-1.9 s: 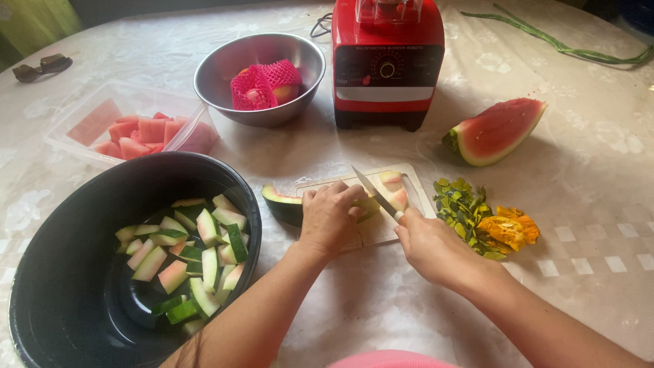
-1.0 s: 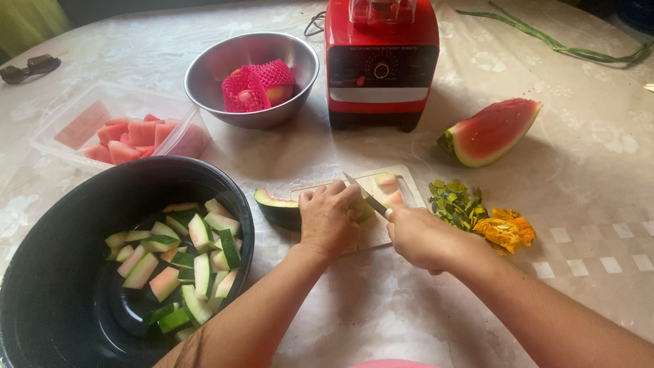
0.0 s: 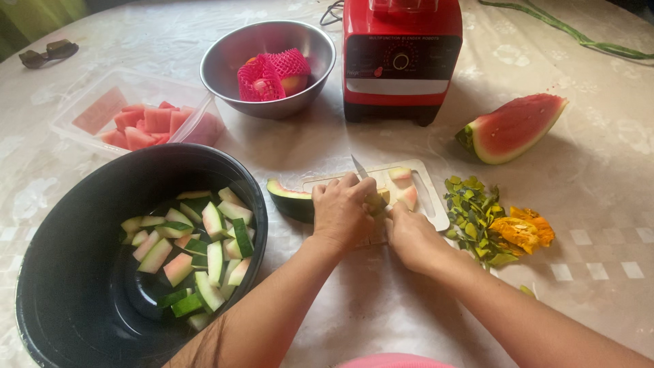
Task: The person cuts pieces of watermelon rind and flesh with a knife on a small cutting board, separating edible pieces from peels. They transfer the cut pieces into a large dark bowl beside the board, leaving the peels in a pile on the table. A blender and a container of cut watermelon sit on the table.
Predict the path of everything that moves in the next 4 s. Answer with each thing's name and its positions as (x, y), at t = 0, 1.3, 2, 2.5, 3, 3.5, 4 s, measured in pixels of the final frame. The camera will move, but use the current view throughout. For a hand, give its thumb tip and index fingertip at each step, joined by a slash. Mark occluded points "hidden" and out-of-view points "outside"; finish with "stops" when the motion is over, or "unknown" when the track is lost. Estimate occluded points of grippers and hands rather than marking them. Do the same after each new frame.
small kitchen knife: (375, 193) (390, 217) (397, 216) (397, 228) (400, 230) (392, 220) (406, 210)
left hand: (365, 207)/(371, 199) (367, 206)/(371, 197) (369, 208)/(372, 200) (369, 210)/(373, 199) (373, 211)/(374, 201) (371, 209)/(372, 196) (376, 192)/(368, 183)
right hand: (387, 219)/(397, 215) (403, 234)/(410, 234) (409, 239)/(417, 252) (410, 255)/(419, 250) (413, 254)/(422, 252) (400, 236)/(407, 235) (414, 232)/(426, 234)

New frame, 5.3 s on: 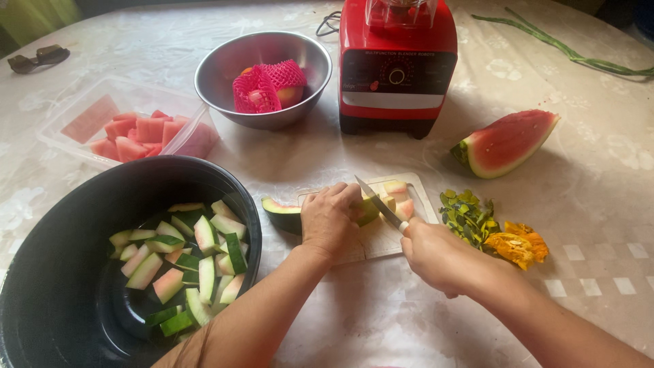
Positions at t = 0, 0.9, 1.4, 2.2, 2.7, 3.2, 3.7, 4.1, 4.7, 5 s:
small kitchen knife: (387, 212) (375, 206) (377, 210) (379, 223) (379, 223) (383, 230) (387, 241) (383, 242) (388, 240) (388, 219)
right hand: (409, 235)/(412, 246) (393, 226)/(396, 231) (388, 233)/(397, 236) (393, 242)/(390, 247) (382, 238)/(385, 243) (375, 241)/(385, 241) (393, 263)/(403, 266) (395, 262)/(398, 268) (396, 264)/(408, 277) (394, 246)/(407, 258)

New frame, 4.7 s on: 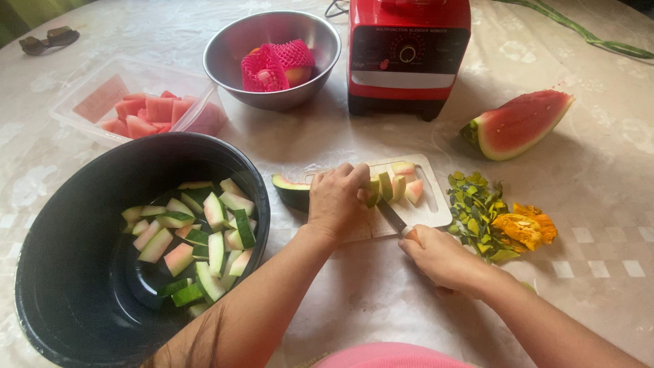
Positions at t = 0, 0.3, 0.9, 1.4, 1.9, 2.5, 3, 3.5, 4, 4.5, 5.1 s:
small kitchen knife: (394, 219) (394, 197) (381, 191) (382, 195) (365, 187) (370, 190) (386, 214) (378, 216) (387, 223) (388, 223) (407, 208)
right hand: (402, 241)/(413, 255) (400, 223)/(413, 235) (388, 210)/(404, 205) (396, 218)/(403, 233) (377, 210)/(379, 205) (377, 211)/(386, 210) (394, 235)/(405, 247) (386, 230)/(392, 234) (397, 249)/(405, 248) (402, 247)/(405, 257) (414, 233)/(436, 252)

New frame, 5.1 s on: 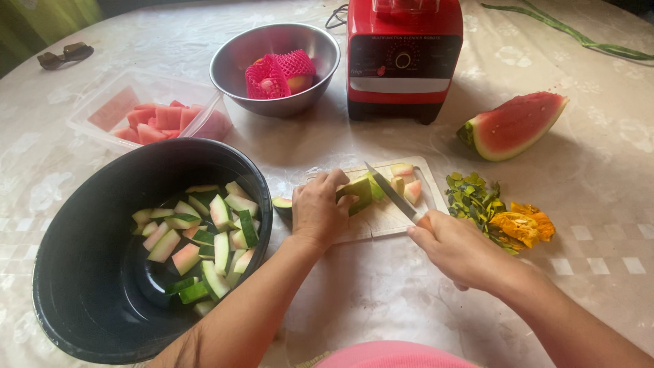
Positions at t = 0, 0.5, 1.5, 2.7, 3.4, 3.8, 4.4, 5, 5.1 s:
small kitchen knife: (400, 202) (368, 191) (357, 182) (363, 204) (371, 218) (371, 223) (373, 221) (384, 213) (384, 210)
long strip of watermelon rind: (321, 204) (317, 206) (315, 201) (311, 204) (309, 206) (307, 206) (312, 206) (314, 201) (316, 203)
left hand: (353, 197)/(345, 184) (352, 198)/(344, 189) (348, 193)/(343, 188) (344, 199)/(342, 187) stops
right hand: (407, 226)/(429, 245) (377, 208)/(392, 223) (368, 198)/(380, 216) (362, 214)/(376, 234) (372, 237)/(386, 249) (378, 243)/(389, 254) (375, 239)/(385, 247) (392, 231)/(409, 248) (392, 228)/(408, 246)

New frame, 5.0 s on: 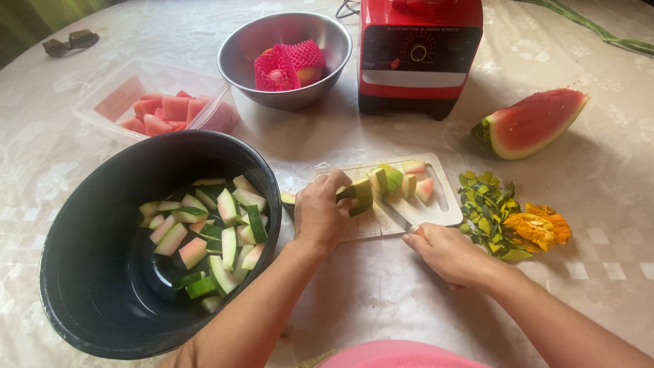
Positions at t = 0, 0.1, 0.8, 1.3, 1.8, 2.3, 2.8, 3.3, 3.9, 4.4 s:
small kitchen knife: (398, 216) (398, 213) (377, 189) (390, 202) (377, 189) (379, 194) (383, 202) (388, 208) (396, 215) (394, 210)
long strip of watermelon rind: (326, 202) (328, 204) (330, 211) (332, 207) (331, 208) (330, 209) (330, 215) stops
left hand: (352, 199)/(347, 185) (356, 200)/(349, 188) (363, 207)/(357, 195) (362, 204)/(359, 191) (360, 203)/(360, 188) (362, 205)/(362, 195) (368, 212)/(353, 205) (357, 217)/(360, 211) (366, 217)/(369, 208) (362, 215)/(364, 211)
right hand: (406, 235)/(423, 253) (407, 233)/(422, 251) (384, 208)/(401, 224) (403, 225)/(417, 243) (386, 206)/(402, 225) (394, 216)/(402, 231) (399, 227)/(411, 232) (399, 232)/(416, 240) (403, 235)/(418, 248) (403, 228)/(415, 241)

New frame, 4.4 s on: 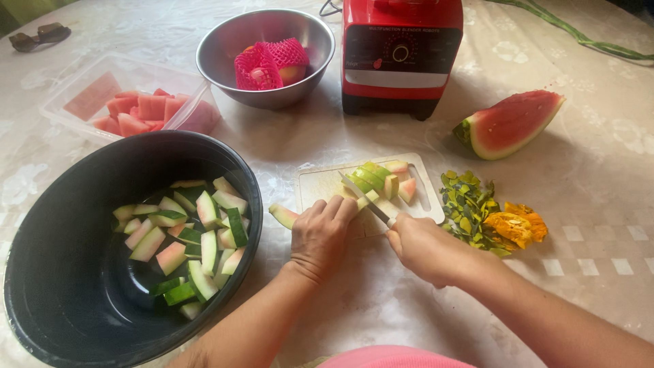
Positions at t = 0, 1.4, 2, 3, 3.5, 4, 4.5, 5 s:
small kitchen knife: (377, 211) (362, 208) (371, 220) (379, 198) (354, 196) (363, 208) (365, 210) (368, 218)
long strip of watermelon rind: (318, 218) (311, 208) (309, 207) (315, 208) (315, 214) (310, 216) (311, 218) (322, 216)
left hand: (345, 216)/(348, 212) (351, 204)/(340, 200) (347, 200)/(330, 191) (339, 213)/(329, 197) (334, 221)/(335, 206) (324, 224)/(332, 208) (334, 220)/(343, 212) (345, 230)/(335, 200)
right hand: (387, 229)/(398, 241) (375, 226)/(383, 231) (383, 240)/(392, 240) (394, 222)/(406, 235) (369, 219)/(382, 223) (374, 232)/(374, 201) (378, 236)/(383, 214) (383, 246)/(396, 247)

